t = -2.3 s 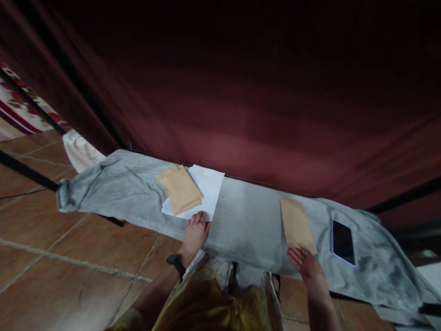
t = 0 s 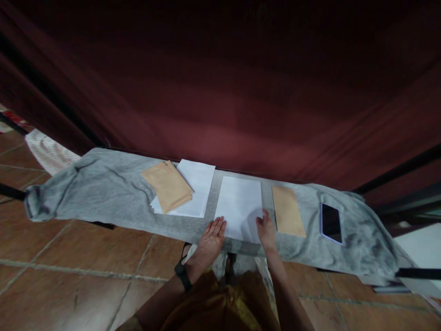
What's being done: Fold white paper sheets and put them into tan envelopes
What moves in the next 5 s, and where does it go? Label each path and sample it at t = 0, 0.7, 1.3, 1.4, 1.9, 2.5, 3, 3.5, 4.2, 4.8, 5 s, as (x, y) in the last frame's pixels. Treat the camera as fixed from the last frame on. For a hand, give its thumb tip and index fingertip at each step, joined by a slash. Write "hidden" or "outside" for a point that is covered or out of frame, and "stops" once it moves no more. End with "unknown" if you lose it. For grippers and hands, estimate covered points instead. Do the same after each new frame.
left hand: (220, 237)/(227, 223) (218, 234)/(231, 223) (214, 235)/(227, 221) (216, 236)/(226, 220) (242, 222)/(239, 208) (228, 218)/(224, 204) (236, 211)/(236, 197) (235, 204)/(233, 192) (238, 194)/(238, 184) (233, 185)/(228, 177) (231, 185)/(225, 177)
right hand: (258, 219)/(261, 212) (236, 223)/(235, 212) (236, 222)/(236, 211) (236, 222)/(236, 211) (237, 224)/(236, 210) (252, 224)/(257, 212) (245, 211)/(246, 200) (244, 205)/(248, 196) (245, 191)/(246, 184) (245, 187)/(250, 180) (249, 188)/(256, 182)

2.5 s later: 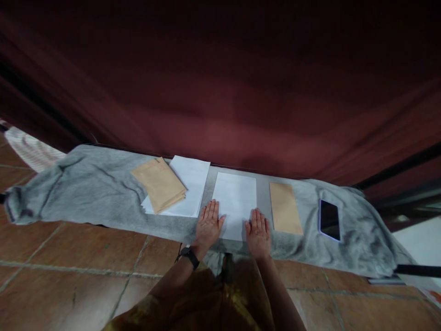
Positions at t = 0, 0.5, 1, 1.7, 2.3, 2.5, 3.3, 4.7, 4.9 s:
left hand: (223, 217)/(218, 203) (231, 210)/(231, 195) (230, 203)/(228, 189) (234, 191)/(234, 182) (228, 182)/(224, 174) (226, 182)/(221, 174) (226, 218)/(227, 205) (222, 214)/(220, 202) (224, 210)/(222, 198)
right hand: (247, 223)/(253, 211) (241, 209)/(242, 198) (240, 203)/(243, 193) (241, 188)/(242, 181) (241, 184)/(246, 177) (245, 185)/(252, 178) (232, 217)/(234, 205) (242, 222)/(246, 210) (244, 217)/(250, 206)

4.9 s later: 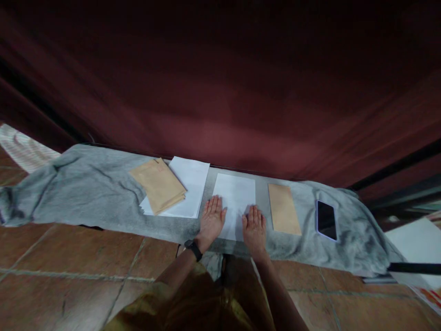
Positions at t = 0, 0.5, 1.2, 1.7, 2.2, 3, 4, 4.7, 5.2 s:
white paper sheet: (234, 206) (233, 205) (232, 207) (233, 207) (232, 206) (232, 206) (235, 218) (235, 211) (235, 212)
left hand: (224, 211)/(222, 199) (232, 200)/(232, 190) (233, 190)/(234, 182) (228, 185)/(225, 176) (218, 201)/(219, 192) (203, 235)/(217, 228) (207, 228)/(207, 216) (211, 218)/(212, 203) (211, 219)/(215, 207)
right hand: (244, 218)/(250, 207) (237, 201)/(240, 191) (237, 190)/(237, 183) (243, 186)/(246, 179) (250, 195)/(252, 188) (247, 239)/(247, 225) (257, 232)/(253, 231) (258, 226)/(259, 219) (259, 228)/(259, 220)

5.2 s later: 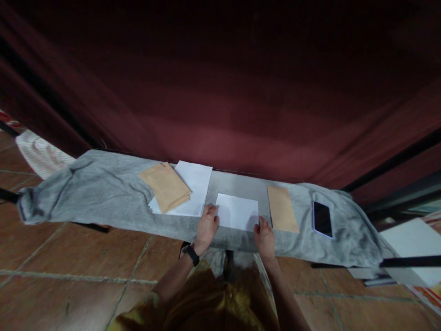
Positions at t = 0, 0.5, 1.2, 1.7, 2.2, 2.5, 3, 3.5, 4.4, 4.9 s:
left hand: (214, 218)/(218, 207) (234, 219)/(238, 206) (228, 215)/(223, 203) (226, 216)/(224, 203) (241, 213)/(239, 201) unknown
right hand: (259, 227)/(259, 219) (234, 213)/(233, 205) (245, 220)/(250, 209) (252, 223)/(257, 213) (252, 222)/(257, 212) (252, 223)/(257, 212) (231, 208)/(233, 199) (237, 208)/(240, 199) (250, 213)/(256, 204) (250, 213)/(255, 204)

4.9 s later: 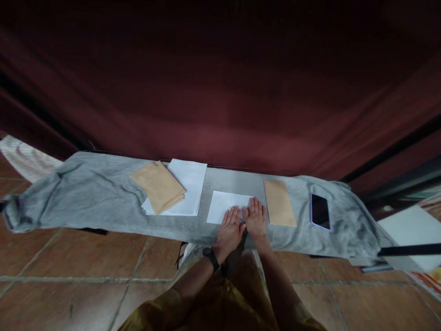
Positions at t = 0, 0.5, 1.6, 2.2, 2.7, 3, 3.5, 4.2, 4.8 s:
left hand: (242, 224)/(240, 210) (226, 221)/(223, 208) (221, 221)/(217, 207) (221, 221)/(217, 207) (244, 231)/(240, 214) (231, 226)/(227, 210) (227, 226)/(225, 210) (229, 226)/(225, 210) (245, 220)/(241, 205)
right hand: (247, 210)/(252, 200) (246, 209)/(252, 199) (234, 207)/(238, 197) (247, 213)/(252, 203) (247, 214)/(252, 203) (247, 214)/(252, 203) (230, 225)/(230, 210) (242, 232)/(247, 216) (245, 231)/(249, 218)

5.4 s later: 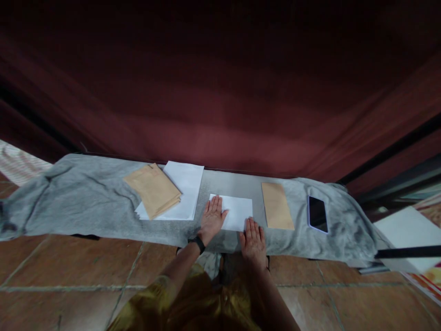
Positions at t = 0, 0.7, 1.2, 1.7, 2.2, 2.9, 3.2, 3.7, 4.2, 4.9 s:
left hand: (226, 211)/(221, 199) (223, 213)/(220, 199) (223, 213)/(220, 200) (223, 213)/(218, 201) (221, 213)/(219, 202) (223, 209)/(224, 198) (223, 209)/(220, 197) (218, 208)/(213, 196) (225, 223)/(229, 207) (220, 217)/(215, 204)
right hand: (242, 235)/(247, 220) (240, 235)/(247, 219) (242, 234)/(247, 220) (243, 234)/(247, 221) (231, 217)/(233, 209) (229, 208)/(230, 199) (233, 209)/(238, 199) (244, 212)/(251, 202) (227, 221)/(229, 207) (242, 217)/(248, 206)

